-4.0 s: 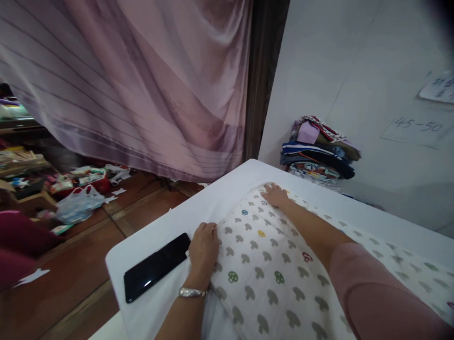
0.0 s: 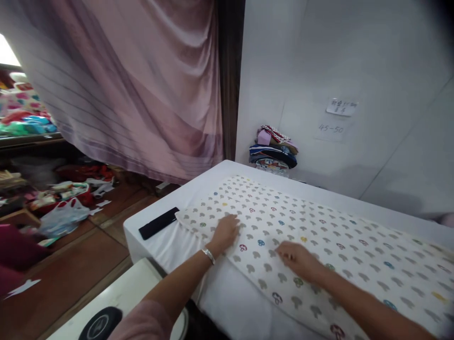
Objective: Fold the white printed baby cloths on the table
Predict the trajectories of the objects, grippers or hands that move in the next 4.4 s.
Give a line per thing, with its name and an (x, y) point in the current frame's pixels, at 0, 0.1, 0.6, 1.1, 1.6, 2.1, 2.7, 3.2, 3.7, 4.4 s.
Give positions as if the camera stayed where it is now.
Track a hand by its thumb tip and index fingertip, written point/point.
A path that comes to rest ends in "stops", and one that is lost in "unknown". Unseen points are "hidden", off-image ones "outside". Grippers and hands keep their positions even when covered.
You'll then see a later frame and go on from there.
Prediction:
white mushroom-print baby cloth: (316, 247) (317, 252) (298, 235) (299, 235) (299, 234) (299, 234) (299, 234) (298, 234) (296, 233) (287, 231)
left hand: (236, 226)/(239, 222) (244, 231)/(245, 226) (242, 235)/(245, 226) (241, 235)/(245, 225) (241, 235)/(244, 226) (241, 234)/(243, 226) (240, 234)/(243, 226) (241, 234)/(243, 226) (240, 233)/(242, 225) (227, 227)/(225, 219)
right hand: (283, 242)/(276, 246) (287, 222)/(281, 225) (275, 191)/(276, 191) (274, 191)/(274, 190) (273, 188)/(272, 188) (272, 188)/(272, 188) (270, 191)/(270, 190) (272, 187)/(269, 189) (270, 187)/(269, 188) (269, 185)/(268, 185)

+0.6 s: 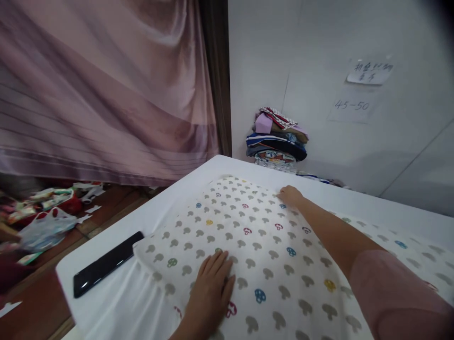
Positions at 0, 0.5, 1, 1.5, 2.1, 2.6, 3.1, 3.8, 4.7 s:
white mushroom-print baby cloth: (319, 274) (320, 274) (320, 274) (320, 275) (320, 274) (320, 274) (315, 271) (301, 265) (293, 262)
left hand: (231, 279)/(236, 262) (230, 279)/(236, 261) (231, 278)/(235, 262) (229, 277)/(234, 262) (229, 277)/(233, 262) (229, 278)/(234, 263) (228, 276)/(232, 262) (209, 265)/(208, 249) (215, 270)/(212, 253)
right hand: (280, 196)/(281, 195) (278, 197)/(278, 194) (277, 193)/(276, 192) (275, 192)/(276, 192) (273, 197)/(273, 195) (275, 192)/(272, 193) (273, 190)/(271, 191) (272, 187)/(270, 187) (263, 181)/(266, 186)

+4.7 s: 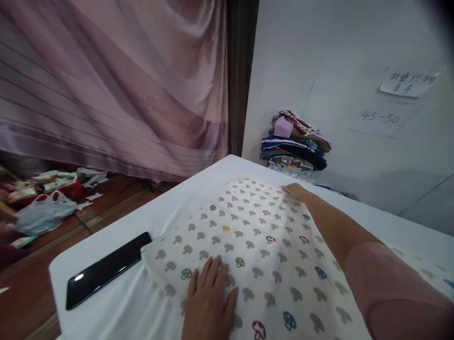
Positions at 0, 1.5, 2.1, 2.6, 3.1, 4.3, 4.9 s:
white mushroom-print baby cloth: (323, 288) (312, 276) (326, 264) (325, 296) outside (377, 321) (377, 321)
left hand: (231, 288)/(228, 266) (219, 281)/(216, 260) (234, 228)/(231, 214) (238, 200)/(232, 191) (235, 206)/(239, 201) (319, 288)/(311, 258) (319, 289)/(311, 260)
right hand: (282, 187)/(283, 193) (267, 200)/(268, 194) (262, 211)/(266, 200) (262, 209)/(266, 198) (294, 229)/(295, 214) (358, 226)/(351, 226) (352, 226)/(349, 227)

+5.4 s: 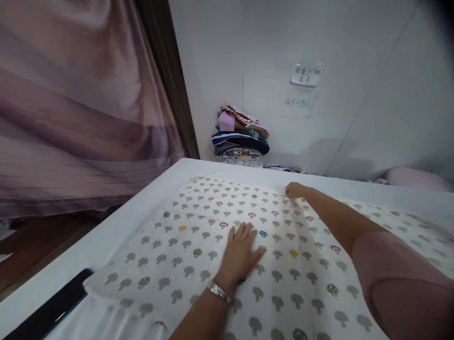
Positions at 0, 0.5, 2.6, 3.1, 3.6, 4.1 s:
white mushroom-print baby cloth: (302, 255) (301, 253) (300, 247) stops
right hand: (288, 197)/(287, 198) (290, 198)/(286, 198) (269, 188)/(269, 189) (266, 191)/(267, 191) stops

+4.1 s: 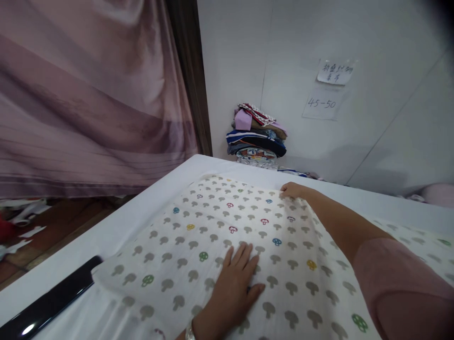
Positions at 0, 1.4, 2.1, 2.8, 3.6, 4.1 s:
white mushroom-print baby cloth: (318, 264) (311, 263) (308, 262) (299, 255) (308, 277) (313, 279)
left hand: (258, 287)/(262, 259) (255, 284)/(255, 258) (246, 278)/(245, 252) (247, 280)/(246, 251) (243, 268)/(242, 245) (233, 266)/(242, 255)
right hand: (281, 197)/(281, 196) (271, 194)/(274, 195) (266, 189)/(267, 190) (265, 186)/(265, 187) (356, 309)/(349, 277) outside/(399, 320)

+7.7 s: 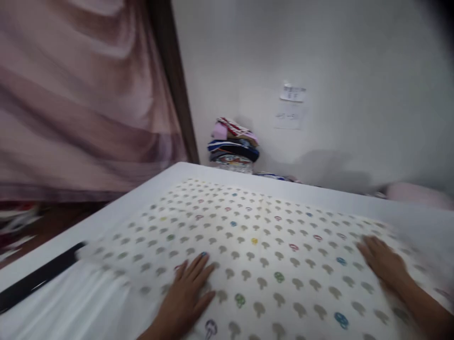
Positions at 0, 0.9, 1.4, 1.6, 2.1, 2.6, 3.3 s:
white mushroom-print baby cloth: (264, 250) (254, 255) (260, 248) (259, 249) (291, 292) (319, 293) (314, 287)
left hand: (208, 293)/(216, 267) (94, 269)/(76, 271) (92, 261)/(94, 260) (95, 254)/(99, 256) (172, 210)/(173, 214) outside outside/(317, 331)

